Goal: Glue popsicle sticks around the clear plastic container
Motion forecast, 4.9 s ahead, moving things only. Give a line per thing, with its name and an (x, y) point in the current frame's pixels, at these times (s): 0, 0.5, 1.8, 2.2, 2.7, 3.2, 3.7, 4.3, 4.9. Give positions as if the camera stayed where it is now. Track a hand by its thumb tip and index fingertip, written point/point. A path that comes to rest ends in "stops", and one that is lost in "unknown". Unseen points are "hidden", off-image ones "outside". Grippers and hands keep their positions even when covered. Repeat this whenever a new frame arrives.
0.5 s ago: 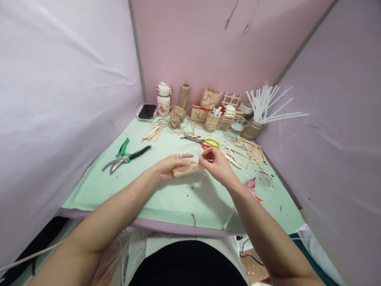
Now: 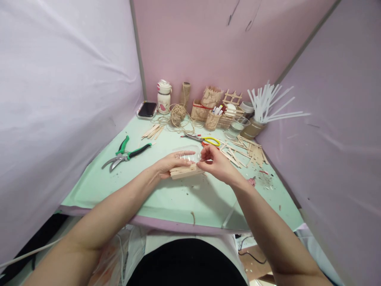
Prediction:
clear plastic container with glued popsicle sticks: (185, 164) (186, 163) (186, 158) (180, 154) (182, 156) stops
left hand: (194, 164)/(196, 153) (195, 165)/(198, 155) (186, 148)/(186, 150) (192, 152)/(189, 159) (199, 171)/(197, 162) (207, 202)/(210, 202) (194, 193)/(197, 197) (232, 209)/(234, 216) (223, 177)/(218, 187)
right hand: (199, 163)/(203, 156) (199, 165)/(203, 158) (221, 149)/(218, 154) (248, 170)/(245, 180) (232, 184)/(227, 184) (209, 202)/(211, 208) (205, 214)/(209, 216) (262, 169)/(261, 176) (236, 155)/(236, 153)

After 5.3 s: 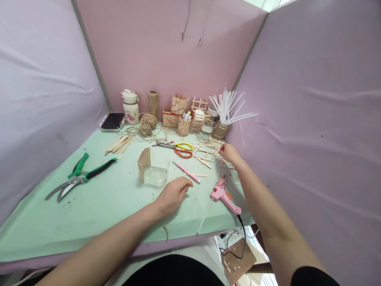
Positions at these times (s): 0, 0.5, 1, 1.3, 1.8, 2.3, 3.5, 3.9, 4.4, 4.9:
wooden popsicle stick: (219, 150) (211, 155) (183, 175) (182, 170) (169, 179) (154, 185) (136, 204) stops
pink hot glue gun: (222, 195) (222, 195) (222, 195) (222, 195) (220, 194) (222, 191) (163, 219) stops
left hand: (187, 185)/(193, 187) (188, 181)/(183, 191) (178, 179)/(179, 175) (170, 171)/(169, 168) (157, 181)/(158, 177) (145, 187)/(145, 183) (127, 211)/(129, 206) (126, 209)/(128, 205) stops
right hand: (215, 149)/(216, 147) (204, 154)/(209, 156) (195, 170)/(192, 172) (213, 171)/(210, 172) (225, 192)/(227, 197) (221, 194)/(224, 192) (163, 222)/(166, 221) (164, 222)/(170, 224) (168, 221)/(168, 222) (171, 220)/(170, 223)

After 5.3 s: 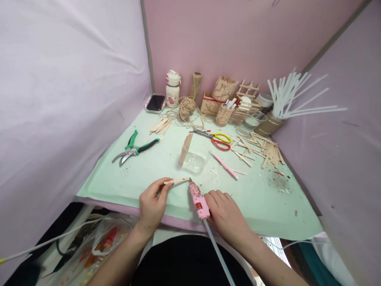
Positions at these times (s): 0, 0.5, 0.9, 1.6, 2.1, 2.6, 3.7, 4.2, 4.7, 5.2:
pink hot glue gun: (199, 202) (199, 200) (199, 199) (199, 200) (199, 200) (199, 200) (198, 202) (193, 205) (191, 207) (190, 208)
right hand: (206, 204)/(206, 208) (203, 205)/(207, 206) (200, 205)/(205, 205) (202, 204)/(205, 206) (200, 206)/(204, 206) (200, 206)/(204, 207) (198, 209)/(203, 207) (193, 211)/(198, 210) (193, 210)/(196, 215) (192, 210)/(194, 215)

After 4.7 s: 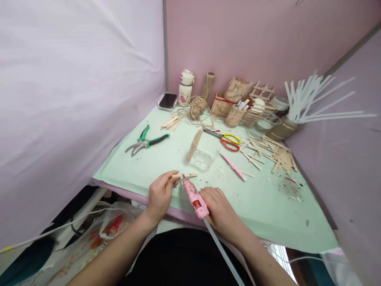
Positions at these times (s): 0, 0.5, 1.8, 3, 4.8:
pink hot glue gun: (196, 200) (195, 201) (218, 189) (219, 185) (219, 182)
right hand: (197, 203)/(200, 208) (197, 202)/(199, 208) (214, 196)/(208, 199) (216, 189)/(212, 197) (216, 186)/(216, 199)

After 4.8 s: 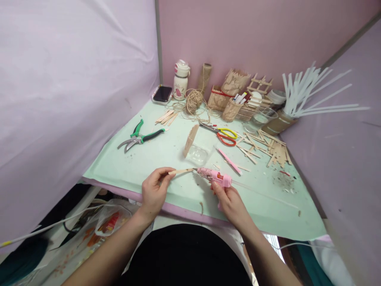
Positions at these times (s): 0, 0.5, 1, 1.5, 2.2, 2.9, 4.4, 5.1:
wooden popsicle stick: (181, 172) (181, 171) (181, 171) (179, 173) (179, 172) (176, 159) (186, 147) (190, 143)
pink hot glue gun: (215, 177) (215, 177) (211, 179) (206, 181) (207, 180) (267, 189) (263, 193) (263, 193)
left hand: (171, 173)/(172, 170) (171, 173)/(172, 170) (171, 173)/(172, 170) (172, 174)/(172, 170) (171, 173)/(172, 170) (173, 159)/(174, 158) (188, 148)/(190, 143) (188, 148)/(191, 140)

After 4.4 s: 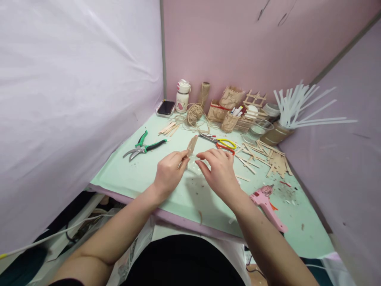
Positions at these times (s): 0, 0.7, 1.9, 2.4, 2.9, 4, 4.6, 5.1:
wooden popsicle stick: (186, 156) (190, 153) (192, 148) (191, 148) (192, 150) (195, 157) stops
right hand: (196, 160)/(197, 158) (192, 154)/(193, 157) (193, 151)/(195, 156) (194, 152)/(195, 156) (193, 154)/(195, 154) (194, 165)/(193, 167) (195, 164)/(195, 167) (195, 164)/(196, 168)

